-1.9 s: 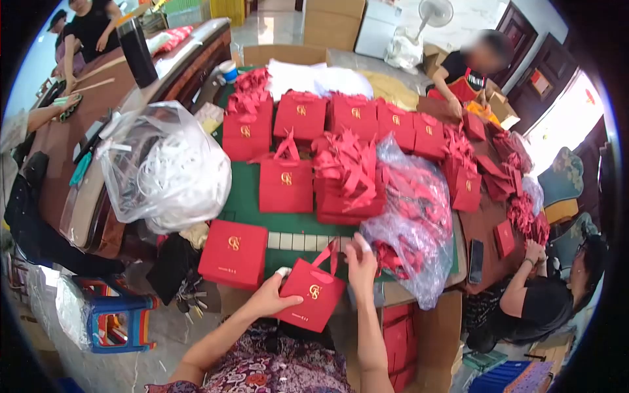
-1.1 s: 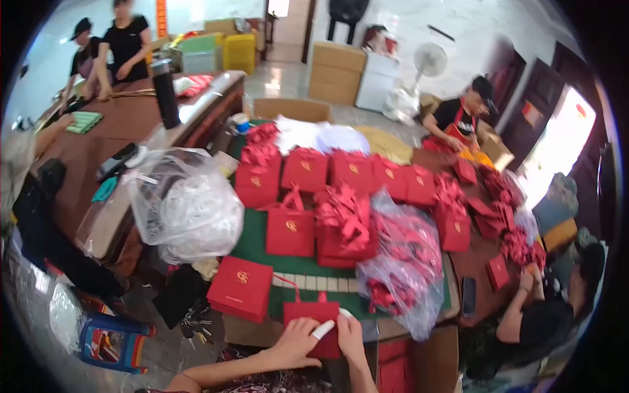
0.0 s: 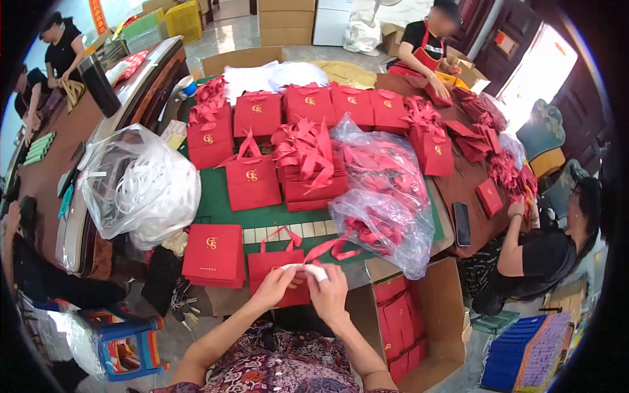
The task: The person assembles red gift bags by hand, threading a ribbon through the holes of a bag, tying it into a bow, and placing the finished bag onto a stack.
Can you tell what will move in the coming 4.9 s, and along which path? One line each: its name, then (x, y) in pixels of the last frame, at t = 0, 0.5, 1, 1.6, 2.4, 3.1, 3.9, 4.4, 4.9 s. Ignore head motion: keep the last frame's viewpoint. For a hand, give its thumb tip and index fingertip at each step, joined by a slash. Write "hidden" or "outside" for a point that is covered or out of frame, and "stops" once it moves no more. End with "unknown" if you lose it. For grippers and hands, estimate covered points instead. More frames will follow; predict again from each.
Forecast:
red ribbon: (322, 250) (293, 265) (302, 271) (296, 266) (292, 267) (297, 269) (300, 275) (302, 273) (288, 279)
left hand: (296, 273)/(300, 266) (285, 249)/(291, 257) (296, 270)/(296, 268) (281, 266)/(278, 250) (286, 264)/(284, 256) (291, 269)/(287, 262) (294, 273)/(291, 268) (287, 256)/(283, 249) (289, 297)/(293, 281)
right hand: (309, 274)/(310, 268) (315, 293)/(314, 288) (299, 247)/(292, 246) (295, 263)/(298, 261) (296, 267)/(296, 263) (303, 258)/(303, 255) (301, 242)/(303, 244) (316, 288)/(321, 283) (292, 260)/(294, 257)

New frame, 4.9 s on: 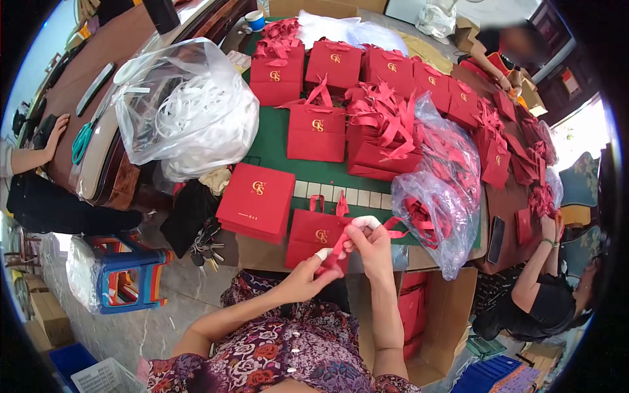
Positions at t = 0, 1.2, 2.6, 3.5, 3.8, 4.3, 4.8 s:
red paper gift bag: (318, 242) (319, 242) (332, 245) (338, 238) (336, 243) (336, 257) (336, 259)
red ribbon: (339, 248) (330, 234) (360, 231) (366, 223) (368, 225) (354, 239) (361, 249)
left hand: (335, 268)/(343, 251) (302, 218)/(304, 207) (316, 230)/(319, 224) (319, 227)/(322, 219) (324, 234)/(323, 223) (326, 241)/(326, 234) (327, 249)/(330, 242)
right hand: (349, 228)/(352, 226) (323, 231)/(327, 225) (325, 239)/(332, 235) (329, 235)/(333, 224) (334, 238)/(336, 226) (340, 231)/(339, 228) (336, 237)/(339, 238)

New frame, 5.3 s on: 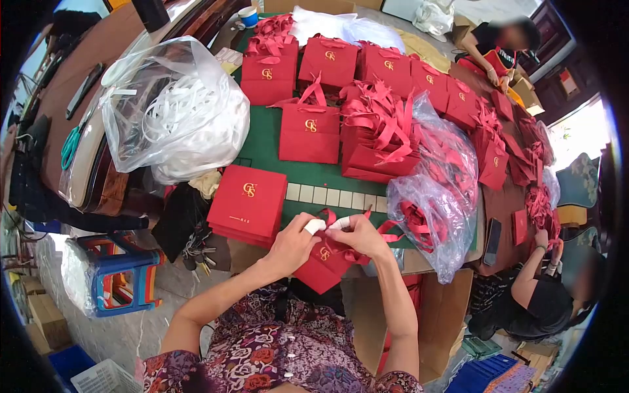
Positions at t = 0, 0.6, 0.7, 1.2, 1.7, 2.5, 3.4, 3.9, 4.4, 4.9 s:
red paper gift bag: (324, 260) (322, 258) (324, 266) (323, 267) (325, 266) (337, 257) (298, 155) (303, 135) (299, 138) (299, 138)
red ribbon: (354, 255) (336, 238) (336, 241) (349, 246) (348, 246) (359, 227) (306, 123) (307, 108) (302, 112) (302, 112)
red ribbon: (390, 232) (390, 232) (390, 232) (390, 232) (390, 232) (390, 232) (390, 232) (388, 230) (364, 230) (360, 222)
left hand: (319, 239)/(321, 225) (316, 238)/(315, 227) (317, 241)/(316, 229) (334, 231)/(331, 217) (342, 223)/(342, 214) (335, 261)/(324, 225) (281, 146)/(274, 125) (291, 128)/(274, 113) (328, 232)/(332, 220) (324, 254)/(329, 247)
right hand: (327, 234)/(328, 237) (326, 224)/(324, 226) (336, 207)/(334, 209) (353, 222)/(359, 223) (350, 220)/(349, 213) (375, 207)/(373, 205) (366, 240)/(366, 233) (383, 241)/(390, 232) (330, 254)/(332, 249) (338, 237)/(339, 231)

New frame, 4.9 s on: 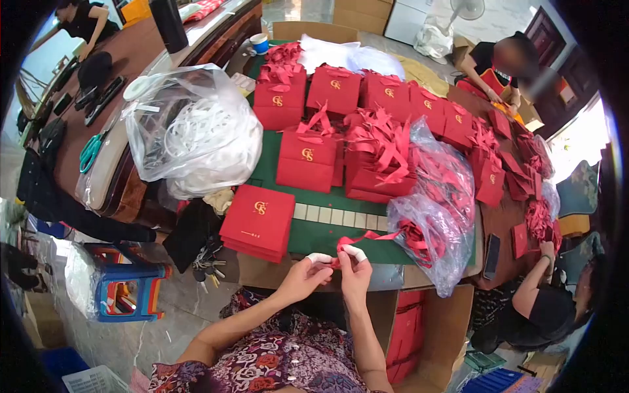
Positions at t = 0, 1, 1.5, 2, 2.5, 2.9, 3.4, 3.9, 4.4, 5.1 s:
red paper gift bag: (258, 217) (262, 221) (286, 240) (322, 273) (327, 270) (322, 268) (324, 279) (323, 281) (329, 282) (324, 258)
red ribbon: (362, 238) (375, 254) (376, 250) (382, 249) (382, 250) (380, 253) (382, 247) (387, 248) (387, 253) (359, 247)
left hand: (329, 268)/(333, 262) (271, 197)/(266, 180) (303, 230)/(295, 216) (330, 255)/(332, 247) (330, 257)/(333, 250) (328, 253)/(329, 245) (335, 269)/(335, 262) (337, 271)/(338, 264) (339, 271)/(337, 264) (338, 257)/(337, 246)
right hand: (342, 252)/(342, 247) (336, 271)/(338, 263) (332, 261)/(334, 254) (344, 258)/(348, 257) (341, 258)/(346, 259) (334, 260)/(341, 255) (347, 257)/(345, 253) (342, 263)/(340, 264) (347, 236)/(346, 237) (382, 259)/(381, 250)

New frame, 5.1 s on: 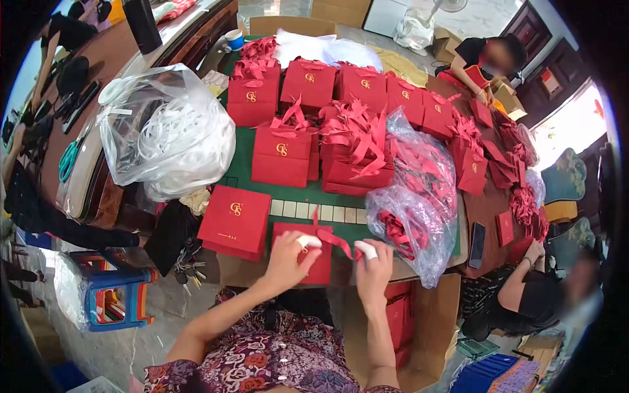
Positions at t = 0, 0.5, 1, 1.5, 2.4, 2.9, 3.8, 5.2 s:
red paper gift bag: (303, 254) (297, 253) (297, 253) (294, 256) (313, 257) (314, 257) (317, 263) (320, 257)
red ribbon: (337, 242) (313, 253) (307, 260) (319, 240) (344, 242) (345, 244) (347, 247) (347, 240)
left hand: (316, 253)/(315, 241) (302, 254)/(311, 250) (294, 250)/(299, 245) (294, 288)/(289, 262) (298, 241)/(299, 229) (297, 238)/(299, 233) (300, 238)/(302, 236) (302, 242)/(303, 239)
right hand: (362, 253)/(360, 244) (310, 271)/(314, 254) (324, 261)/(315, 255) (319, 262)/(323, 254) (317, 241)/(319, 237) (313, 247)/(316, 243) (314, 253)/(317, 249) (313, 248)/(316, 246)

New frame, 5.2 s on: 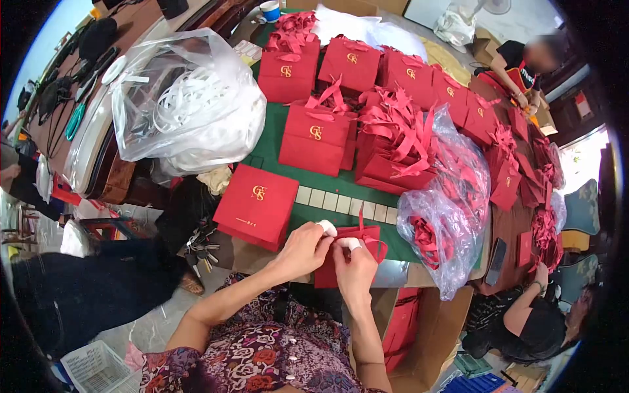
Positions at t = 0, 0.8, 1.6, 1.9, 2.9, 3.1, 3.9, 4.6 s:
red paper gift bag: (344, 256) (336, 271) (330, 264) (329, 264) (351, 262) (342, 275) (321, 262) (323, 249)
red ribbon: (375, 243) (356, 274) (348, 255) (346, 258) (374, 234) (386, 219) (353, 216) (331, 197)
left hand: (328, 239)/(329, 234) (336, 257)/(335, 248) (333, 220)/(322, 214) (338, 221)/(331, 218) (334, 272)/(337, 237) (324, 286)/(328, 247) (323, 284)/(324, 251) (331, 287)/(347, 257)
right hand: (338, 246)/(341, 244) (339, 245)/(334, 244) (353, 218)/(360, 219) (353, 218)/(353, 216) (386, 216)/(383, 216) (398, 204)/(395, 204) (342, 233)/(354, 217) (420, 246)/(429, 238)

